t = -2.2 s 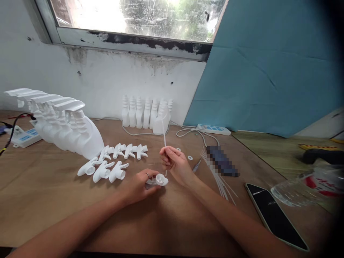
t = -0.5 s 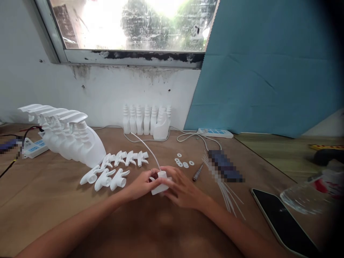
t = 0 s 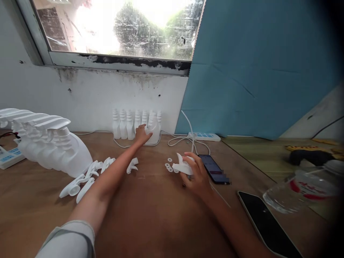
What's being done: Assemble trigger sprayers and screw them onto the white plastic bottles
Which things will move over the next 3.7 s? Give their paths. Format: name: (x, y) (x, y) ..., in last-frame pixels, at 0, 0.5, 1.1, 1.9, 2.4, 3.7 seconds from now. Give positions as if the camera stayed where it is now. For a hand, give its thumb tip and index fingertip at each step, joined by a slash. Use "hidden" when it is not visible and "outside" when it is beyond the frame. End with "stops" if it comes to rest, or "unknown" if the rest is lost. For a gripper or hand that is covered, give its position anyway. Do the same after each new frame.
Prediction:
white trigger sprayer: (184, 167) (176, 190) (197, 146) (150, 146) (151, 146) (153, 151)
white plastic bottle: (152, 132) (139, 133) (155, 163) (145, 185) (144, 186) (145, 190)
thin plastic dip tube: (192, 132) (168, 145) hidden hidden hidden hidden
left hand: (152, 133)/(148, 127) (135, 140)/(135, 132) (143, 171)/(146, 157) (134, 172)/(136, 154) (149, 148)/(151, 143) (151, 152)/(151, 148)
right hand: (184, 169)/(181, 158) (176, 191)/(171, 180) (191, 155)/(185, 148) (157, 148)/(144, 154) (152, 162)/(145, 160) (142, 167)/(146, 158)

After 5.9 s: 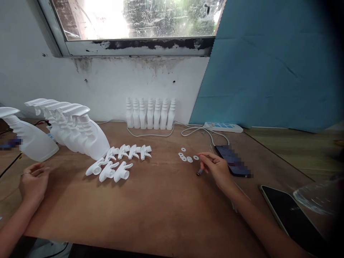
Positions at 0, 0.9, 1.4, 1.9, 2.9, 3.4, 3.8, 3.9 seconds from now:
white trigger sprayer: (122, 172) (116, 173) (125, 171) (143, 168) (150, 170) (166, 182) (163, 181) (162, 180)
white trigger sprayer: (108, 171) (108, 168) (117, 167) (131, 165) (129, 169) stops
white trigger sprayer: (95, 168) (86, 170) (99, 167) (115, 164) stops
white trigger sprayer: (112, 153) (110, 154) (117, 152) (131, 150) stops
white trigger sprayer: (124, 151) (120, 154) hidden hidden (140, 151) stops
white trigger sprayer: (134, 151) (131, 156) hidden hidden (151, 151) stops
white trigger sprayer: (146, 151) (144, 152) (150, 151) (164, 150) stops
small white washer: hidden hidden hidden hidden (190, 159) (180, 164) (168, 170) (164, 175)
left hand: (51, 163)/(44, 164) (121, 170)/(115, 154) (131, 170)/(123, 157) (146, 169)/(137, 157) (151, 176)/(155, 171) (165, 189)/(167, 176) (165, 188)/(165, 172) (165, 188)/(165, 172)
right hand: (199, 155)/(196, 156) (114, 155)/(107, 148) (121, 156)/(115, 151) (136, 154)/(128, 148) (191, 160)/(186, 157) (190, 159)/(188, 161) (176, 171)/(171, 171) (171, 178)/(165, 178)

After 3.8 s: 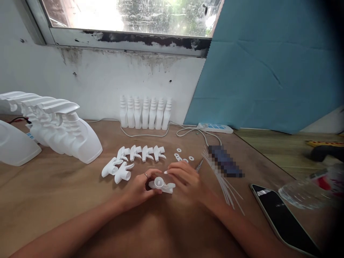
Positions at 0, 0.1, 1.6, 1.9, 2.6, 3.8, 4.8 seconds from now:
thin plastic dip tube: hidden hidden hidden hidden hidden (161, 143) (150, 146)
small white washer: (166, 173) (162, 178) (158, 179) hidden hidden hidden hidden
left hand: (162, 192)/(162, 174) (162, 192)/(162, 175) (157, 187)/(157, 181) (157, 186)/(159, 182) (157, 187)/(158, 176) (159, 188)/(160, 182) (159, 189)/(162, 177)
right hand: (174, 174)/(169, 173) (168, 181)/(163, 182) (168, 186)/(159, 179) (197, 155)/(191, 152) (209, 166)/(213, 168) (161, 141)/(156, 146) (155, 152)/(156, 165)

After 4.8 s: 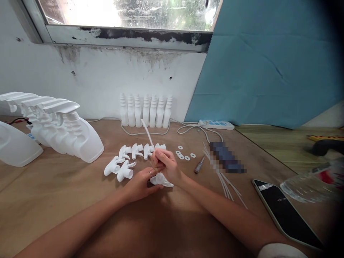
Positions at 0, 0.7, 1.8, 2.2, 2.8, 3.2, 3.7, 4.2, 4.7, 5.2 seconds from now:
white trigger sprayer: (162, 181) (162, 181) (156, 181) (156, 180) (162, 171) (183, 153) (206, 141) (207, 141) (226, 136) (227, 135)
white plastic bottle: (124, 113) (124, 113) (124, 113) (124, 113) (124, 113) (124, 113) (124, 111) (124, 111) (127, 101) (140, 119)
thin plastic dip tube: (152, 144) (168, 143) (153, 143) (153, 142) (136, 137) (177, 122) (176, 114) (172, 120) (186, 113) (184, 119)
left hand: (162, 186)/(164, 175) (162, 186)/(160, 183) (163, 185)/(161, 184) (162, 185)/(162, 183) (162, 174)/(160, 173) (142, 124)/(142, 123) (125, 116)/(122, 115) (126, 115)/(122, 114) (126, 115)/(122, 105) (131, 128)/(131, 117)
right hand: (157, 150)/(158, 164) (167, 145)/(169, 162) (154, 153)/(162, 171) (155, 154)/(163, 172) (166, 168)/(165, 150) (188, 155)/(191, 155) (208, 144)/(213, 140) (209, 143)/(212, 139) (232, 137)/(232, 134) (232, 137)/(233, 134)

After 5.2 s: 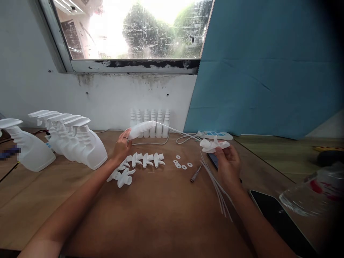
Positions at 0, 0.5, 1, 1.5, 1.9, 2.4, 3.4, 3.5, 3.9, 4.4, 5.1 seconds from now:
white trigger sprayer: (214, 145) (218, 144) (183, 134) (165, 138) (162, 143) (156, 143) (153, 147) (153, 147) (155, 147) (151, 145) (125, 179)
white plastic bottle: (139, 130) (143, 137) (165, 172) (160, 170) (157, 172) (152, 171) (150, 175) (150, 174) (151, 176) (148, 177) (135, 208)
thin plastic dip tube: (177, 130) (182, 138) hidden hidden hidden hidden hidden hidden hidden hidden hidden
left hand: (132, 139)/(132, 129) (135, 145)/(137, 134) (160, 185)/(162, 171) (147, 164)/(151, 151) (165, 144)/(164, 142) (158, 146)/(147, 147) (158, 148)/(142, 150) (157, 148)/(142, 150) (157, 150)/(145, 152) (157, 149)/(148, 150) (122, 222)/(120, 204)
right hand: (217, 147)/(219, 144) (221, 146)/(223, 140) (193, 135)/(183, 121) (165, 138)/(165, 135) (165, 151)/(156, 138) (163, 156)/(151, 166) (152, 162)/(148, 166) (156, 160)/(148, 168) (152, 162)/(147, 169) (154, 161)/(148, 166) (138, 218)/(125, 167)

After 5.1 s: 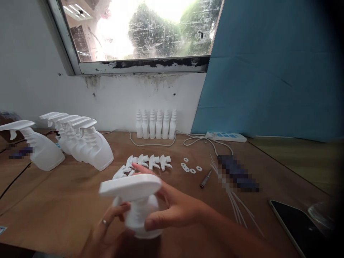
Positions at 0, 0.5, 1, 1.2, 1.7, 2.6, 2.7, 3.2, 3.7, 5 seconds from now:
white trigger sprayer: (132, 188) (21, 137) (42, 131) (42, 131) (42, 131) hidden hidden hidden hidden hidden
white trigger sprayer: (131, 181) (131, 181) (131, 181) (131, 181) (137, 180) (169, 195) stops
white plastic bottle: (142, 219) (52, 163) (66, 159) stops
small white washer: (199, 168) (199, 168) (199, 168) (199, 168) (199, 172) (170, 191) (169, 190) (169, 191) hidden hidden
small white washer: (193, 171) (193, 171) (193, 171) (193, 171) (193, 171) (193, 171) (193, 171) (193, 171) (193, 171) (172, 187)
left hand: (128, 229)/(126, 209) (58, 170)/(41, 174) (85, 162)/(86, 156) (107, 181)/(109, 173) (129, 192)/(135, 187) (170, 201)/(166, 191) (169, 201)/(165, 192) (167, 201)/(170, 199) (168, 202)/(169, 200) (167, 203)/(167, 192)
right hand: (146, 231)/(132, 171) (187, 182)/(178, 179) (202, 169)/(196, 169) (197, 171)/(192, 168) (201, 173)/(195, 174) (177, 195)/(170, 194) (177, 196)/(169, 196) (177, 200)/(168, 198) (175, 203)/(165, 192) (178, 192)/(172, 192)

